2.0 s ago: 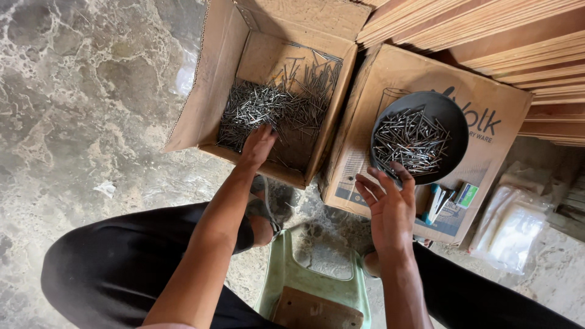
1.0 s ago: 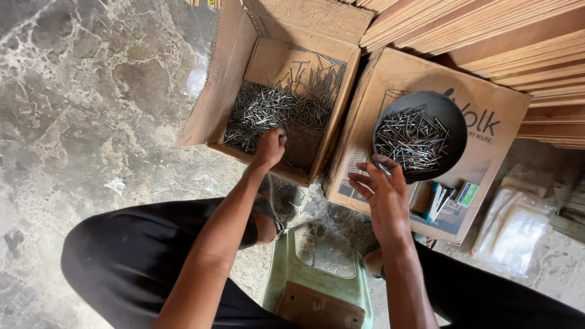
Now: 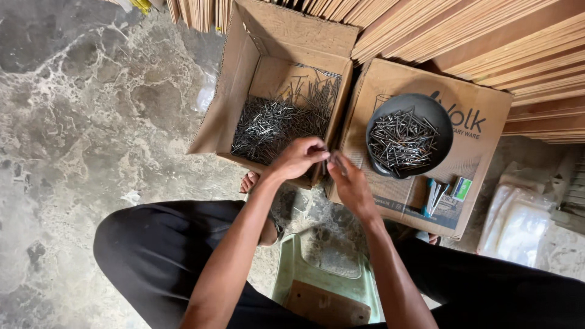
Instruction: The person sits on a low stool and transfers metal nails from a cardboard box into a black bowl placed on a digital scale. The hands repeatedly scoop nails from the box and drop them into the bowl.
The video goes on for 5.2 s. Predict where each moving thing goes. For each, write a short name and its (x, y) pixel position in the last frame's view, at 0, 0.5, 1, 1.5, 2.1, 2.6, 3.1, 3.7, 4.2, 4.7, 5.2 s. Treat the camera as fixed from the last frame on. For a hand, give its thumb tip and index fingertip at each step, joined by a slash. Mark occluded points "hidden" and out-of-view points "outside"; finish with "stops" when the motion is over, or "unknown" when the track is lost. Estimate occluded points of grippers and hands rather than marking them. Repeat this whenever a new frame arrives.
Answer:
small bunch of metal nails: (328, 155) (410, 139) hidden hidden hidden hidden hidden hidden hidden hidden hidden
small bunch of metal nails: hidden hidden hidden hidden (294, 134) (330, 127) (397, 151) hidden hidden hidden hidden
left hand: (326, 161)/(325, 157) (302, 133)/(301, 129) (287, 150)/(290, 143) (284, 150)/(286, 149) (298, 137)/(297, 139) (332, 136)/(335, 132) (333, 124)/(338, 116) (287, 155)/(296, 144) (295, 163)/(292, 166) (298, 161)/(289, 168) (314, 143)/(309, 140)
right hand: (326, 166)/(330, 152) (404, 144)/(403, 141) (362, 153)/(369, 141) (356, 149)/(359, 137) (355, 150)/(357, 139) (360, 145)/(364, 140) (413, 142)/(406, 137) (383, 144)/(397, 133) (369, 146)/(381, 136) (368, 147)/(379, 136) (364, 148)/(373, 135)

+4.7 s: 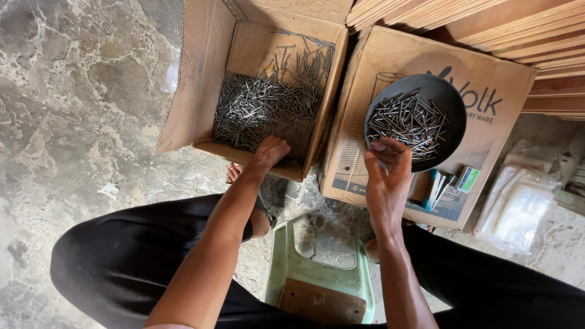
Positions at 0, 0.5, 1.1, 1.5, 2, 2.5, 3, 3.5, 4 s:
small bunch of metal nails: hidden (296, 123) (396, 155) hidden hidden hidden hidden hidden hidden
small bunch of metal nails: hidden hidden hidden hidden hidden (281, 126) (367, 158) (402, 166) (418, 158)
left hand: (287, 147)/(278, 157) (304, 134)/(299, 130) (323, 119)/(322, 113) (272, 143)/(286, 130) (274, 137)/(276, 137) (286, 130)/(286, 127) (362, 168)/(365, 163) (397, 176)/(393, 170) (329, 140)/(326, 140)
right hand: (371, 156)/(384, 141) (365, 157)/(377, 140) (414, 152)/(400, 143) (410, 154)/(421, 147) (389, 152)/(398, 144) (373, 158)/(377, 148) (371, 165)/(359, 154) (410, 164)/(401, 161) (425, 154)/(428, 151)

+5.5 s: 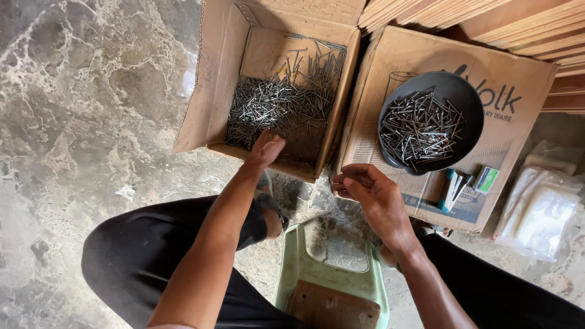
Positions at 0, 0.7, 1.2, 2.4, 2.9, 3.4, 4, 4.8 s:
small bunch of metal nails: hidden hidden hidden hidden (384, 145) (423, 150) hidden hidden
left hand: (281, 147)/(276, 154) (339, 139)/(344, 120) (333, 117)/(335, 109) (288, 150)/(282, 154) (380, 157)/(380, 152) (353, 124)/(350, 123) (264, 131)/(262, 125) (299, 144)/(297, 142)
right hand: (346, 182)/(343, 170) (346, 169)/(350, 150) (395, 151)/(390, 145) (388, 162)/(402, 147) (397, 150)/(376, 145) (451, 148)/(432, 140) (413, 156)/(414, 149) (355, 169)/(356, 162)

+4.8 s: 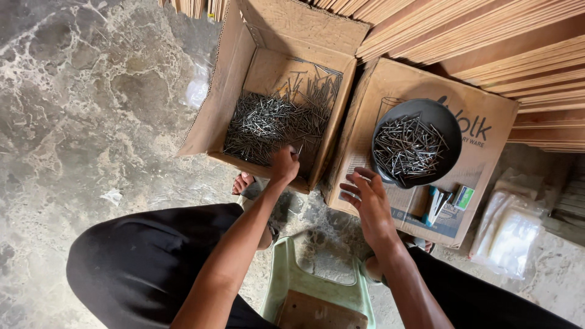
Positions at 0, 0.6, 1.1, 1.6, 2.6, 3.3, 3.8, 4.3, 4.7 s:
small bunch of metal nails: (299, 152) (379, 165) hidden hidden hidden hidden hidden hidden hidden
small bunch of metal nails: hidden hidden hidden hidden hidden (327, 139) (406, 168) hidden hidden
left hand: (298, 156)/(296, 154) (372, 177)/(372, 165) (277, 162)/(279, 153) (268, 142)/(270, 141) (274, 138)/(273, 143) (326, 147)/(329, 151) (366, 165)/(367, 151) (279, 147)/(270, 137) (288, 154)/(284, 152)
right hand: (358, 174)/(357, 169) (386, 161)/(376, 154) (416, 168)/(422, 165) (353, 176)/(361, 165) (351, 175)/(354, 164) (347, 170)/(355, 157) (421, 164)/(407, 161) (424, 170)/(426, 167) (386, 171)/(390, 162)

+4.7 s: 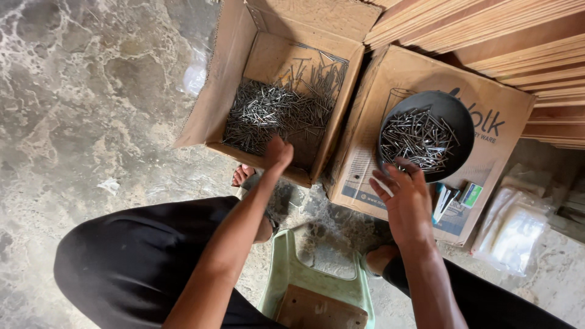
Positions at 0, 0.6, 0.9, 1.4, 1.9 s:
small bunch of metal nails: hidden (391, 170) (432, 157) hidden hidden
left hand: (289, 145)/(285, 143) (380, 177)/(373, 170) (296, 144)/(293, 143) (292, 150)/(291, 151) (292, 147)/(292, 151)
right hand: (395, 169)/(399, 159) (405, 163)/(395, 157) (445, 163)/(447, 159) (413, 164)/(425, 154) (410, 164)/(419, 153)

